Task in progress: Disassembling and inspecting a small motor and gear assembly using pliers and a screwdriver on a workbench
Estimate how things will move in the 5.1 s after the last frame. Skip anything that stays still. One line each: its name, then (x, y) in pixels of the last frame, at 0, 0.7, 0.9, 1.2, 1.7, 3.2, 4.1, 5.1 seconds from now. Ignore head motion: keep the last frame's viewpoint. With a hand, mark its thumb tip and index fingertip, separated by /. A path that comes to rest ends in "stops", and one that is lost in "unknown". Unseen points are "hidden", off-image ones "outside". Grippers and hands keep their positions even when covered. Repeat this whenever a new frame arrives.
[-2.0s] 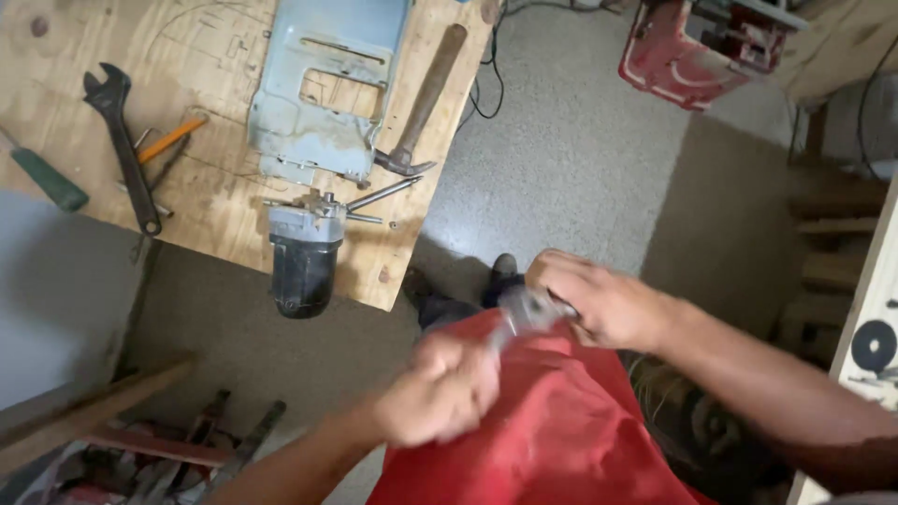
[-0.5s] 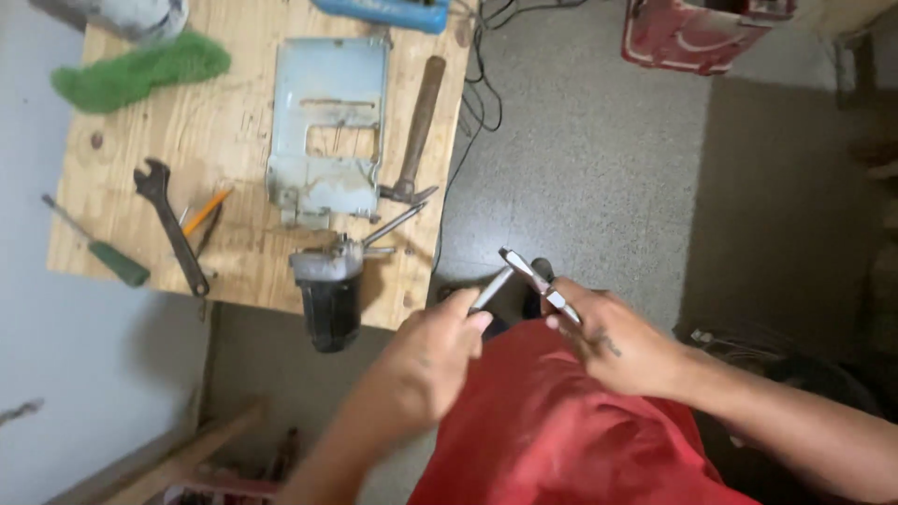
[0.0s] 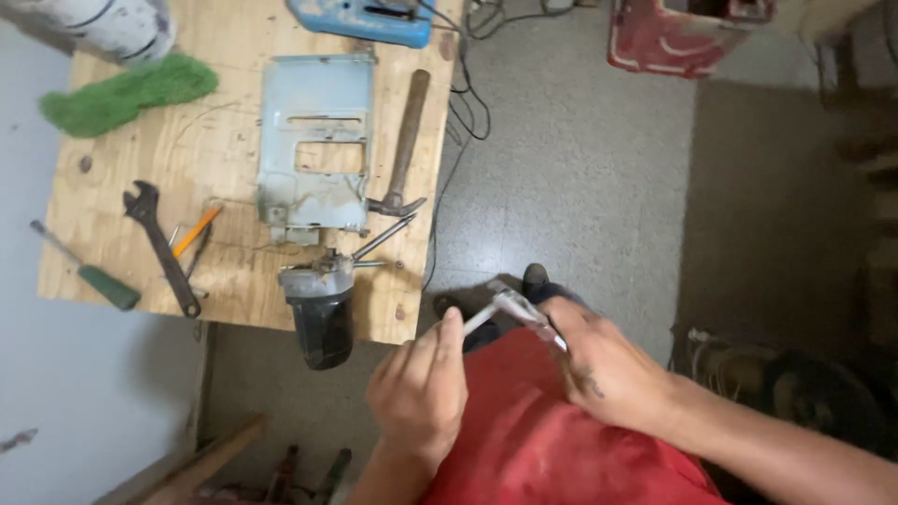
threaded steel shaft: (476, 321) (472, 345) (482, 333) (490, 310) (534, 381) (878, 88) outside outside
silver pliers: (529, 316) (520, 346) (534, 325) (544, 306) (593, 349) outside outside outside
left hand: (462, 331)/(455, 314) (463, 344)/(449, 336) (477, 348)/(460, 321) (484, 336)/(462, 318) (527, 394)/(548, 411) (897, 84)/(857, 109) outside outside
right hand: (582, 356)/(550, 346) (562, 372)/(543, 344) (590, 365)/(554, 348) (562, 342)/(560, 351) (605, 349)/(597, 336) outside outside outside

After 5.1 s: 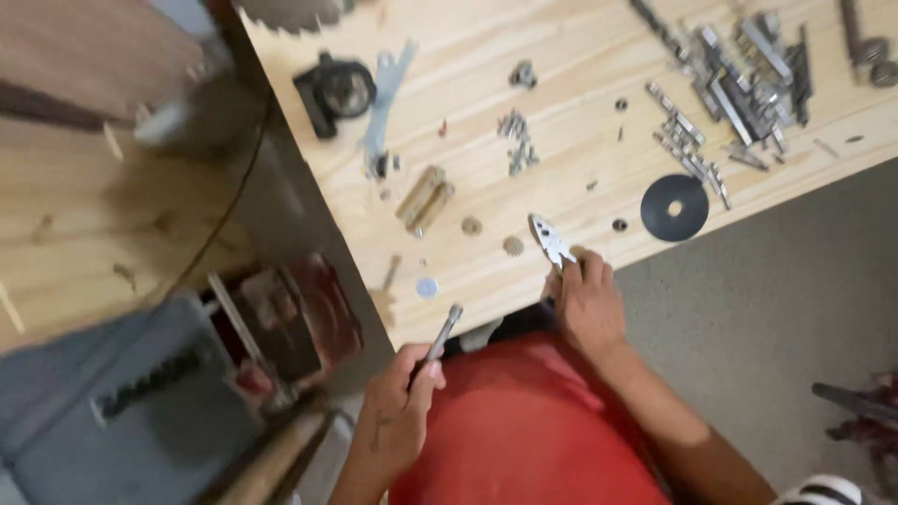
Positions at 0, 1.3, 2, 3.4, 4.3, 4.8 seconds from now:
threaded steel shaft: (441, 338) (403, 337) (406, 335) (475, 338) (556, 317) (562, 312)
silver pliers: (554, 247) (533, 240) stops
left hand: (437, 366)/(448, 373) (390, 362)/(397, 365) (388, 362)/(395, 351) (458, 361)/(457, 337) (553, 343)/(541, 340) (563, 338)/(556, 338)
right hand: (557, 276)/(569, 265) (539, 266)/(543, 260) (540, 266)/(544, 264) (546, 282)/(554, 266) (565, 306)/(569, 268) (557, 297)/(565, 269)

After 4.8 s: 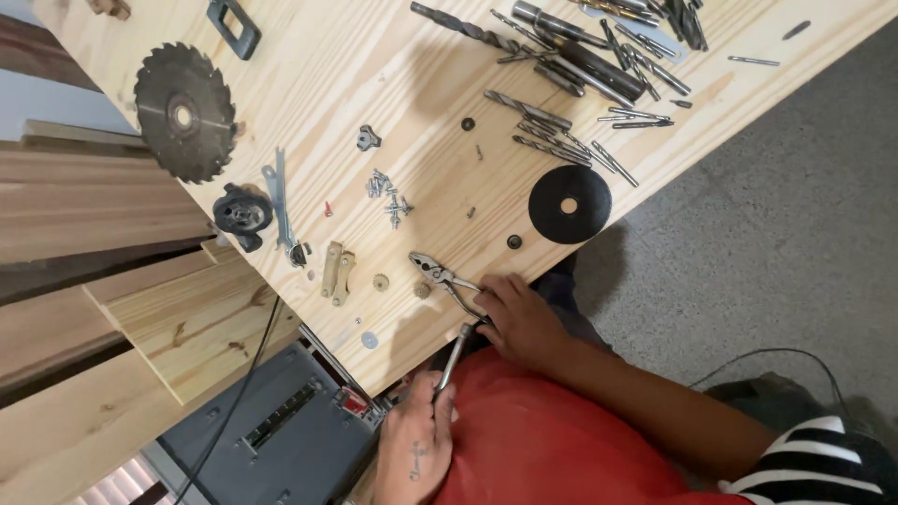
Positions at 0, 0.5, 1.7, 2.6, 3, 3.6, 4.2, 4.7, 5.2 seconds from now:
threaded steel shaft: (452, 361) (439, 359) (403, 364) (429, 337) (474, 331) (530, 335) outside outside outside
small metal bevel gear: hidden hidden hidden outside outside (623, 318) outside outside outside
left hand: (447, 391)/(449, 388) (435, 392)/(439, 389) (390, 384)/(394, 386) (419, 351)/(418, 349) (463, 348)/(464, 344) (504, 357)/(539, 350) outside outside outside
right hand: (479, 330)/(476, 303) (488, 350)/(473, 301) (463, 338)/(466, 307) (580, 311)/(586, 296) outside (626, 329)/(617, 274) outside outside outside

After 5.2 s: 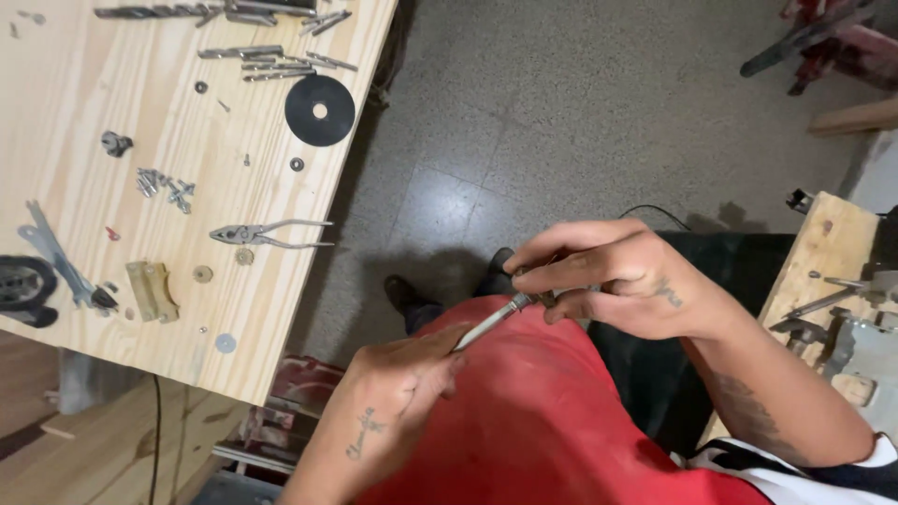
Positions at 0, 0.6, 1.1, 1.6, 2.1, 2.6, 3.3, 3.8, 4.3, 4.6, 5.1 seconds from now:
threaded steel shaft: (485, 324) (445, 381) (380, 429) (382, 438) (370, 454) (348, 423) (290, 203) outside outside outside outside
small metal bevel gear: (542, 293) (559, 367) outside (568, 501) (537, 497) (470, 440) (430, 75) outside outside outside outside
left hand: (458, 362)/(489, 342) (383, 411)/(395, 380) (332, 483)/(320, 445) (325, 487)/(316, 452) outside/(314, 467) (300, 483)/(286, 441) (284, 226)/(286, 205) outside outside outside outside
right hand: (546, 302)/(518, 286) (527, 347)/(508, 309) (536, 425)/(466, 379) (556, 433)/(481, 393) (553, 467)/(464, 389) (491, 446)/(413, 374) (426, 96)/(426, 55) outside outside outside outside

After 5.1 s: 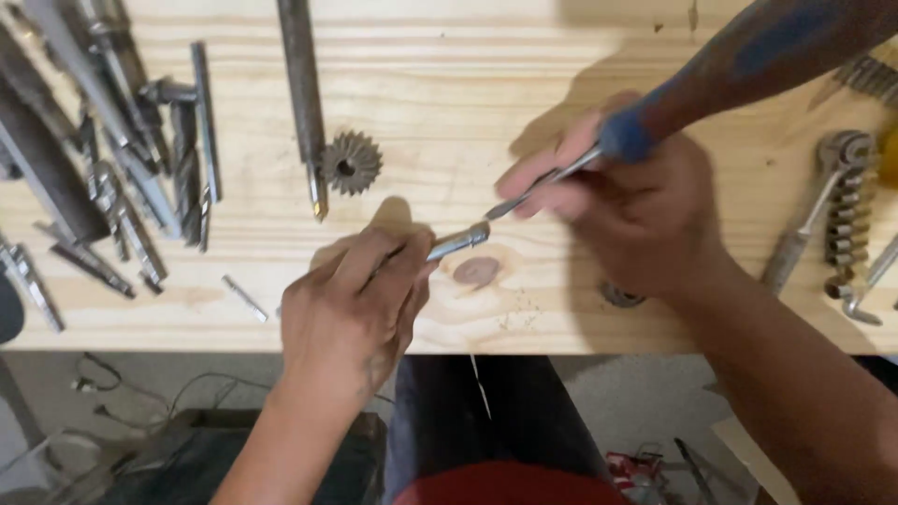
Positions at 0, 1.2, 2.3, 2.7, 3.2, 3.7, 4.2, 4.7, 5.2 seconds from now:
threaded steel shaft: (452, 244) (456, 243) (454, 247) (456, 246) (462, 311) (540, 471) outside outside outside
small metal bevel gear: (620, 295) (620, 295) (620, 295) (620, 295) (620, 295) (620, 295) (642, 302) outside outside
blue and red screwdriver: (688, 98) (634, 198) (621, 223) (612, 223) (469, 105) (551, 152) (542, 144) stops
left hand: (429, 256)/(431, 234) (431, 263)/(432, 235) (442, 267)/(425, 272) (434, 278)/(412, 301) (445, 344)/(435, 328) outside/(534, 491) outside outside outside
right hand: (539, 192)/(560, 155) (510, 220)/(521, 231) (485, 223)/(514, 227) (531, 255)/(528, 239) (592, 128)/(589, 163) (661, 154)/(649, 158) (640, 346)/(657, 301) outside unknown

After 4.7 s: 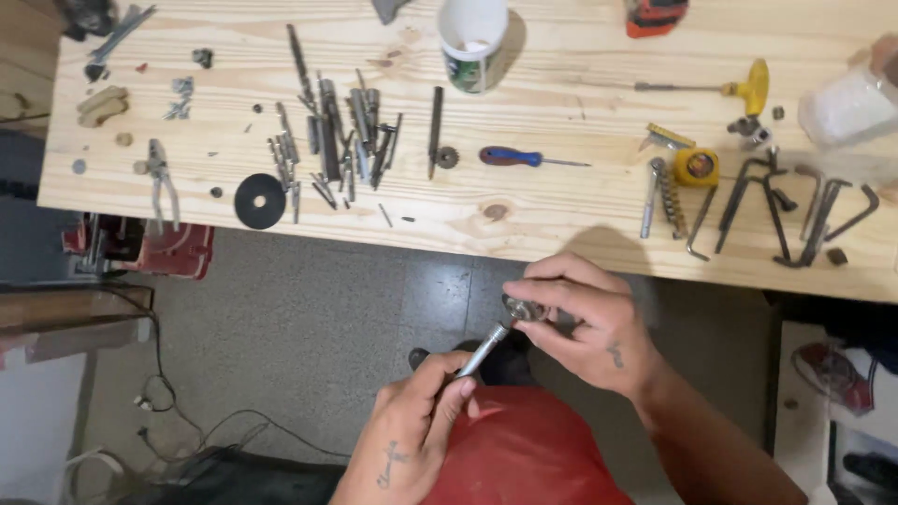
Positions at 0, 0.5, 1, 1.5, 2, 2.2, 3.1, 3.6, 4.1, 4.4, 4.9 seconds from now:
threaded steel shaft: (480, 353) (297, 445) (198, 476) (249, 444) (258, 465) (260, 468) (284, 469) (282, 461) (191, 487) outside outside
small metal bevel gear: (522, 307) (357, 397) (277, 421) (321, 387) (342, 393) (328, 412) (336, 434) (359, 406) (360, 388) (333, 389) (313, 442)
left hand: (469, 386)/(482, 369) (267, 476)/(310, 466) outside/(198, 468) (216, 486)/(224, 450) (235, 493)/(238, 476) (234, 493)/(244, 480) (243, 498)/(261, 482) (262, 492)/(263, 473) outside outside outside
right hand: (513, 322)/(507, 290) (345, 424)/(299, 403) (251, 490)/(224, 424) (292, 418)/(297, 369) (336, 405)/(324, 409) (326, 453)/(288, 398) (319, 470)/(299, 426) (355, 461)/(309, 402) (342, 439)/(320, 383) (304, 446)/(300, 393) (258, 433)/(314, 471)

